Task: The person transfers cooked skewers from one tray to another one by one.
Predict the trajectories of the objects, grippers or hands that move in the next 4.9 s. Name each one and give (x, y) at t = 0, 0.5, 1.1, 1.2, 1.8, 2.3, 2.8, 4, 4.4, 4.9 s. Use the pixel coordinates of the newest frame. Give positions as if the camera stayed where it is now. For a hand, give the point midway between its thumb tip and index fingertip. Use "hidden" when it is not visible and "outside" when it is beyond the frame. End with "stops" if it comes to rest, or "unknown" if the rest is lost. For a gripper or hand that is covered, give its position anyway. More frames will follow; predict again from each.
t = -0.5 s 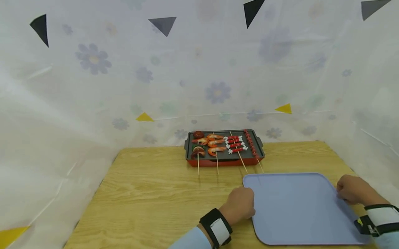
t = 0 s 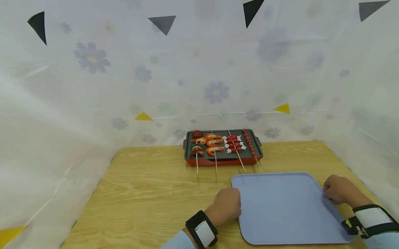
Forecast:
light blue plastic tray: (289, 208) (277, 208) (259, 208) (256, 208) (239, 207) (232, 209) stops
skewer of small red meat chunks: (250, 145) (250, 145) (250, 145) (250, 145) (250, 145) (250, 145) (250, 145) (255, 143) (263, 167) (261, 195)
left hand: (237, 209) (224, 210) (210, 209) (208, 209) (190, 201) (184, 207) (186, 206) stops

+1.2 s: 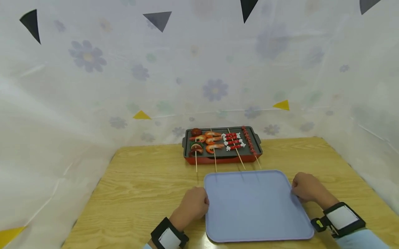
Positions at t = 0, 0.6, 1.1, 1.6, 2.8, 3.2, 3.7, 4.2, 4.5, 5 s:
light blue plastic tray: (256, 205) (238, 205) (231, 207) stops
skewer of small red meat chunks: (250, 142) (250, 142) (250, 142) (250, 142) (254, 141) (261, 165) (259, 193) (258, 198) (258, 198) (258, 193)
left hand: (207, 207) (189, 199) (184, 206) (186, 204) stops
right hand: (298, 193) (280, 193) (274, 195) (264, 162) (261, 161) (268, 186) (269, 218) (271, 227) stops

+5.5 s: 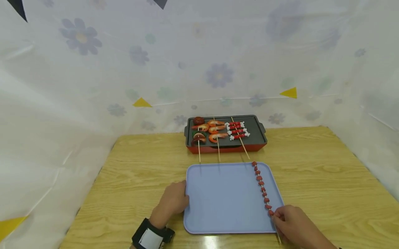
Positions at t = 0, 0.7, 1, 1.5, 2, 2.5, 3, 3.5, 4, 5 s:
red and white crab stick skewer: (238, 131) (238, 131) (238, 131) (239, 132) (243, 130) (243, 142) (246, 166) (238, 186) stops
right hand: (276, 222) (262, 161) (251, 153) (247, 151) (250, 151) (252, 166) (253, 198) (247, 218) (244, 219) (251, 208)

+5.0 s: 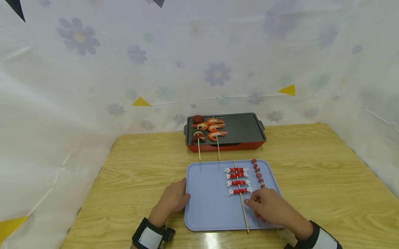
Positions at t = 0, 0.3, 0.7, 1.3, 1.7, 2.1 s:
left hand: (189, 186) (189, 187) (189, 187) (188, 183) (211, 150) (219, 152)
right hand: (251, 205) (275, 180) stops

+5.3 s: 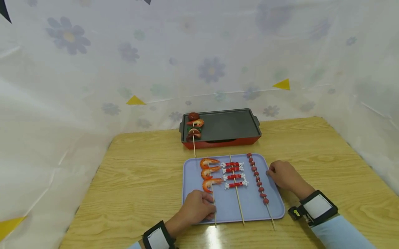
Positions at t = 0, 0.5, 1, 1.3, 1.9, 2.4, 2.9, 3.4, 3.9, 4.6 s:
mixed sausage, pepper and shrimp skewer: (194, 127) (194, 127) (194, 127) (195, 127) (190, 128) (184, 143) (187, 170) (191, 178) stops
left hand: (217, 207) (194, 167) (199, 145) (199, 145) (194, 145) (184, 169) (190, 203) (193, 208) (194, 209) (181, 180)

